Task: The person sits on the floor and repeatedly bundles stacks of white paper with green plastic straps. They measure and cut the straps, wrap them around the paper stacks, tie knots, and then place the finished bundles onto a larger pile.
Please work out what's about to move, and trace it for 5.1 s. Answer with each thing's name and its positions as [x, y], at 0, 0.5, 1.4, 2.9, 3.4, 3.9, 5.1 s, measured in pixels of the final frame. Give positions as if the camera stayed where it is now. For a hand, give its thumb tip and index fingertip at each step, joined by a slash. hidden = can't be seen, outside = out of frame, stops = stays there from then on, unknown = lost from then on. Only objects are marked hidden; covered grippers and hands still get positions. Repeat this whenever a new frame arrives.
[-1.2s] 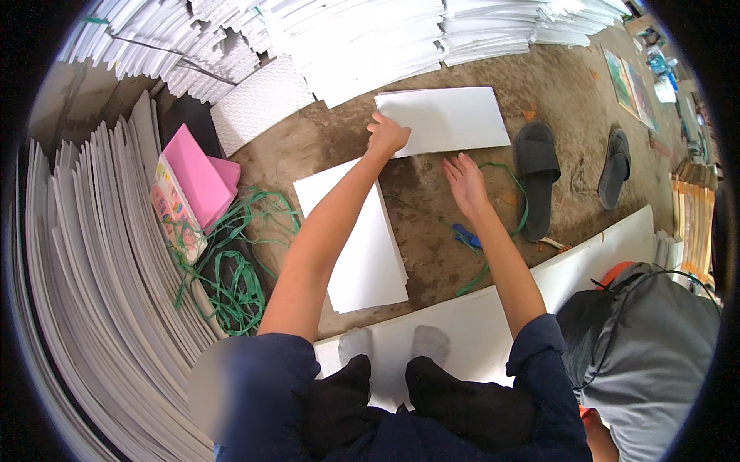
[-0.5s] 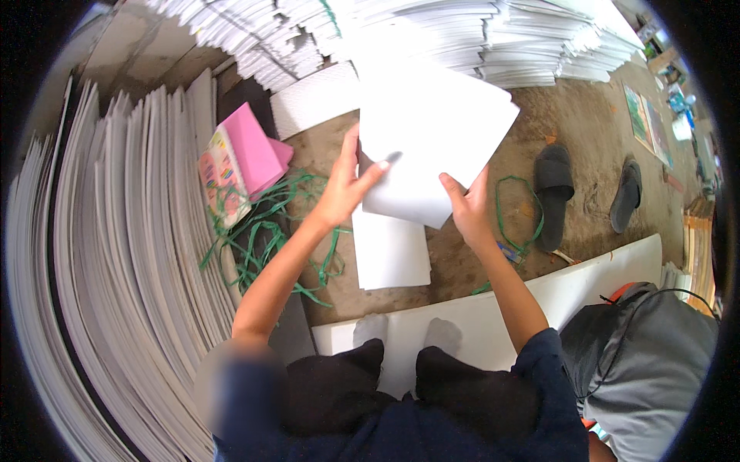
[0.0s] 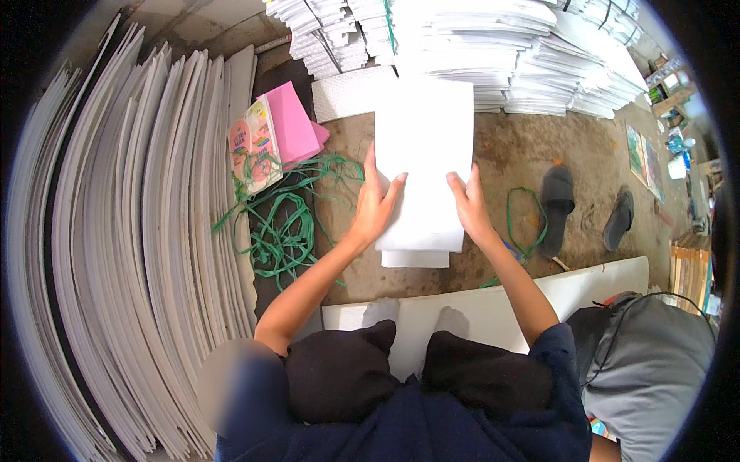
stack of white paper sheets: [422, 165] [415, 212] [418, 209] [418, 209] [418, 209] [418, 209] hidden
stack of white paper sheets: hidden hidden outside outside outside outside [411, 216]
left hand: [403, 181]/[372, 153] [402, 214]/[376, 194] outside outside outside outside [394, 239]/[368, 215]
right hand: [447, 179]/[456, 165] [431, 222]/[449, 202] outside outside outside outside [439, 240]/[459, 215]

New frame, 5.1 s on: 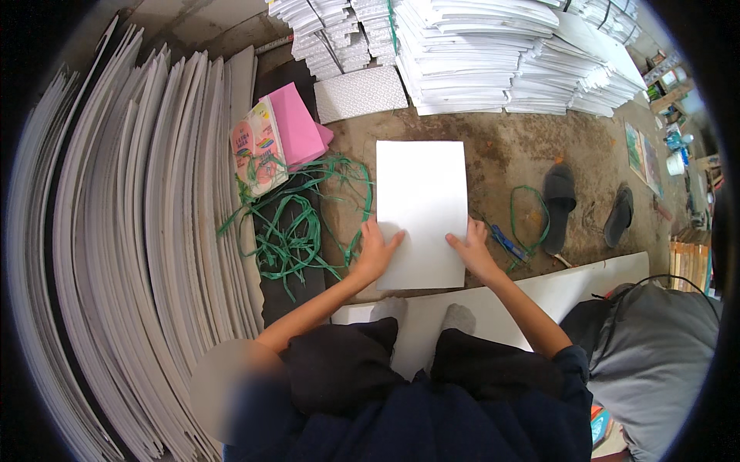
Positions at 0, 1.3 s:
left hand: [403, 237]/[376, 214] outside
right hand: [447, 238]/[466, 213] outside

